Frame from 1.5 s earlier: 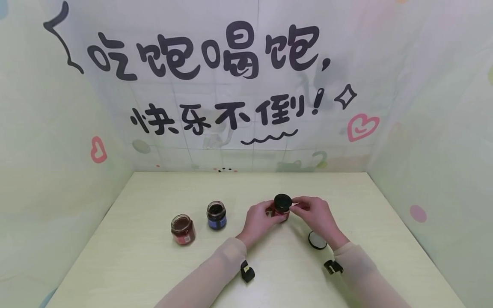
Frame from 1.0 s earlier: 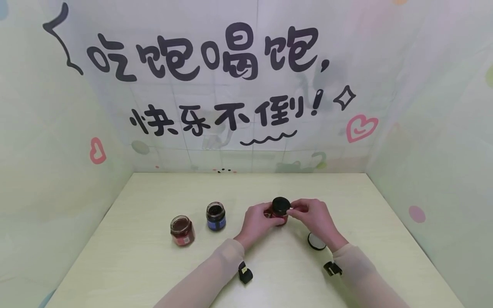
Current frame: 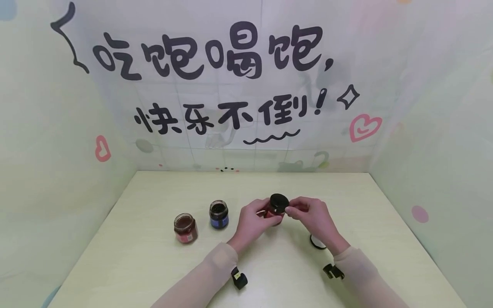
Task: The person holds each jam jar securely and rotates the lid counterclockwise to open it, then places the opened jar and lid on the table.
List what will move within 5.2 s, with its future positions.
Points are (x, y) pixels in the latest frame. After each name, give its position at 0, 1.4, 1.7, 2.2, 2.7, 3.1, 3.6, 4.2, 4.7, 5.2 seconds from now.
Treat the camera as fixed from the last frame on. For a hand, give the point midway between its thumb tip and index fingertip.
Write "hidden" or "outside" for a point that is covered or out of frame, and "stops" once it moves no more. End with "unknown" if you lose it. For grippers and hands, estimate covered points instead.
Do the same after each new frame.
glass jar of red jam: (275, 213) (267, 217) (266, 220) (269, 224) (269, 226) (268, 225) (268, 226) (267, 226) stops
black jar lid with white inside: (279, 202) (272, 204) (273, 206) (279, 212) (279, 213) (278, 213) stops
left hand: (273, 208) (264, 212) (266, 217) (272, 224) (272, 226) (270, 227) (270, 227) (269, 226) (270, 227) (266, 228)
right hand: (279, 208) (271, 209) (269, 211) (272, 215) (271, 215) (270, 216) (269, 217) (268, 216) (265, 217) (262, 218)

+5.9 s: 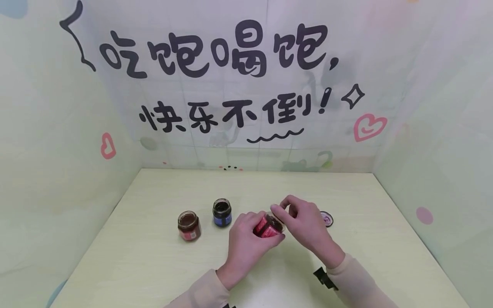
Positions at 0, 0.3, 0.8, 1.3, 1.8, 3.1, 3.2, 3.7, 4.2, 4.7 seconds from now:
glass jar of red jam: (269, 227) (269, 228) (269, 229) (269, 229) (269, 229) (270, 232) (270, 232) (270, 233) (268, 235) (264, 236)
left hand: (271, 226) (271, 227) (271, 229) (271, 229) (272, 231) (273, 233) (273, 233) (273, 235) (271, 235) (266, 235)
right hand: (269, 211) (268, 212) (267, 214) (266, 214) (267, 215) (270, 217) (270, 217) (269, 217) (266, 220) (264, 221)

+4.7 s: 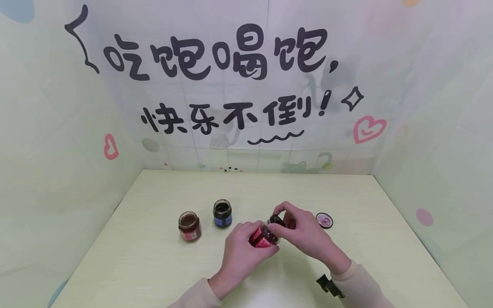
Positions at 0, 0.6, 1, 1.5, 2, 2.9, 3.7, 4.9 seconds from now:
glass jar of red jam: (264, 237) (260, 236) (257, 234) (252, 234) (244, 234) (232, 237) (221, 239) (206, 238)
black jar lid with white inside: (277, 222) (277, 223) (276, 225) (276, 227) (280, 228) (284, 235) (290, 236) (301, 238)
left hand: (266, 235) (262, 236) (257, 234) (251, 234) (242, 234) (230, 237) (219, 238) (204, 237)
right hand: (264, 222) (264, 224) (264, 226) (265, 228) (269, 230) (275, 235) (284, 236) (297, 243)

